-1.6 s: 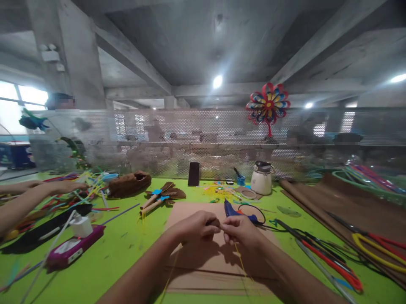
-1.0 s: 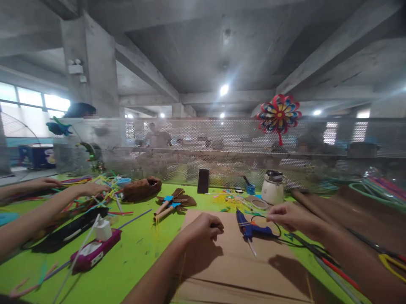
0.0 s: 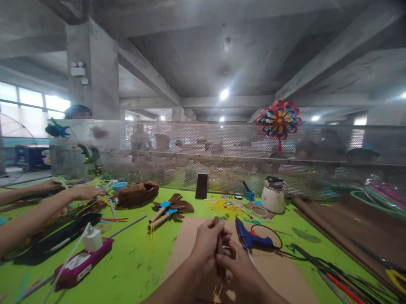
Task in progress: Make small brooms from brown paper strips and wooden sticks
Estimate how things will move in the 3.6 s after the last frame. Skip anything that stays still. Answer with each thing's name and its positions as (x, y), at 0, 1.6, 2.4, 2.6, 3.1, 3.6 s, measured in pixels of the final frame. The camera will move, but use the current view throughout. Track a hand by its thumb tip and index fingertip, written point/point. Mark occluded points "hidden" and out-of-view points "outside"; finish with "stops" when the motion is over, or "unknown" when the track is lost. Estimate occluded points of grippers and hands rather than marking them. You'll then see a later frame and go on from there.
folded dark brown paper strip bundle: (219, 241) (208, 228) (198, 230) (194, 227) (191, 228) (192, 235)
yellow string: (218, 289) outside (205, 272) (202, 271) (202, 274) (201, 281)
left hand: (227, 221)/(223, 227) (198, 209)/(202, 211) (189, 206)/(193, 211) (186, 207)/(189, 211) (187, 209)/(187, 212) (190, 211)/(189, 214)
right hand: (213, 256)/(212, 242) (220, 261)/(216, 275) (217, 277)/outside (214, 282)/outside (207, 303)/outside outside

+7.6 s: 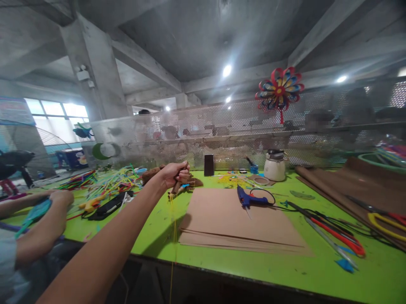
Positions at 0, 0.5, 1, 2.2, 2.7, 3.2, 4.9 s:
folded dark brown paper strip bundle: (178, 185) (177, 182) (171, 196) hidden hidden hidden (217, 211)
yellow string: (174, 232) (176, 232) (162, 219) (221, 246) (232, 247) (249, 243) (196, 237)
left hand: (188, 163)/(187, 166) (189, 159)/(190, 163) (199, 171)/(194, 182) (209, 263)/(205, 269) (201, 275)/(206, 277) (215, 260)/(207, 274) (234, 199)/(233, 210)

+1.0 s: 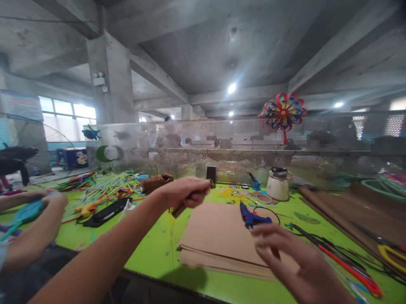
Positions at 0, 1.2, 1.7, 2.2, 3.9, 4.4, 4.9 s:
folded dark brown paper strip bundle: (181, 208) hidden hidden hidden (222, 227) (237, 232) (226, 211)
yellow string: (171, 232) (232, 268) (244, 271) (261, 268) (199, 255) (197, 259) (194, 253)
left hand: (210, 185)/(205, 195) (221, 287)/(214, 294) (212, 300)/(215, 303) (227, 285)/(217, 300) (240, 216)/(238, 228) (241, 236)/(235, 243) (227, 215)/(225, 220)

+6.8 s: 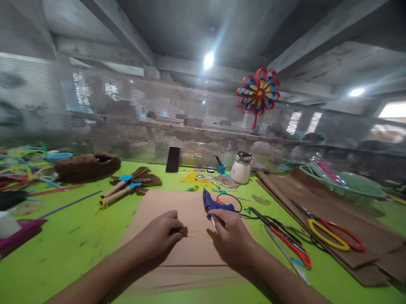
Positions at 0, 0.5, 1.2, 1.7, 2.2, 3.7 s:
right hand: (216, 222)/(209, 222) (216, 218)/(208, 219) (226, 205)/(220, 202) (242, 192)/(238, 197) (249, 188)/(243, 194) (296, 214)/(297, 208)

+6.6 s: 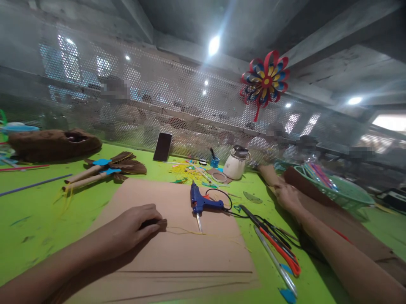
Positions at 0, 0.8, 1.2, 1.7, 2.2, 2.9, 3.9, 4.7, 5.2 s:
folded dark brown paper strip bundle: (162, 224) (160, 225) (159, 226) (160, 226) (160, 226) (159, 228) (159, 234) (157, 244) (155, 252)
yellow string: (184, 231) (182, 231) (182, 232) (182, 232) (182, 232) outside (174, 247) (178, 256) (181, 257)
small light brown paper sheet: (269, 177) (268, 180) (266, 182) (259, 194) (269, 184) outside (160, 282) (153, 301) (153, 301)
left hand: (163, 223)/(162, 231) (163, 224)/(163, 232) (162, 225)/(162, 232) (163, 224)/(163, 230) (162, 225)/(162, 231) (156, 236)/(162, 232) (157, 242)/(162, 239) (152, 250)/(161, 247) (154, 258)/(159, 260)
right hand: (278, 193)/(273, 189) (270, 185)/(269, 186) (268, 191)/(266, 193) (263, 202)/(265, 203) (270, 188)/(270, 191) outside (207, 270)/(184, 271) (220, 249)/(213, 243) (224, 201)/(217, 202)

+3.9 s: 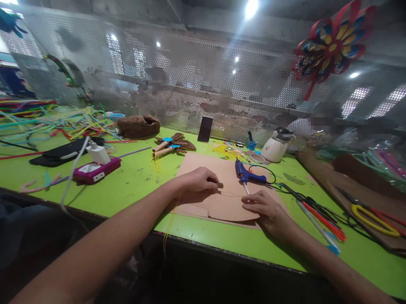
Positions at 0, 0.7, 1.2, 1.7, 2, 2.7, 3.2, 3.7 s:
folded dark brown paper strip bundle: (219, 185) (221, 189) (221, 193) (217, 197) stops
yellow string: (231, 194) (236, 198) (239, 198) (236, 199) (237, 199) (239, 200) (166, 238) (167, 236)
blue hot glue gun: (246, 175) (246, 175) (246, 175) (243, 175) (241, 175) (265, 162) (251, 189) (248, 190)
left hand: (220, 188)/(220, 189) (220, 191)/(222, 192) (223, 195)/(223, 198) (224, 196)/(222, 203) (223, 198)/(222, 203) (222, 198)/(218, 199) (219, 200)/(217, 201) (218, 200)/(217, 201)
right hand: (256, 212)/(241, 208) (268, 200)/(261, 195) (268, 171)/(261, 171) unknown

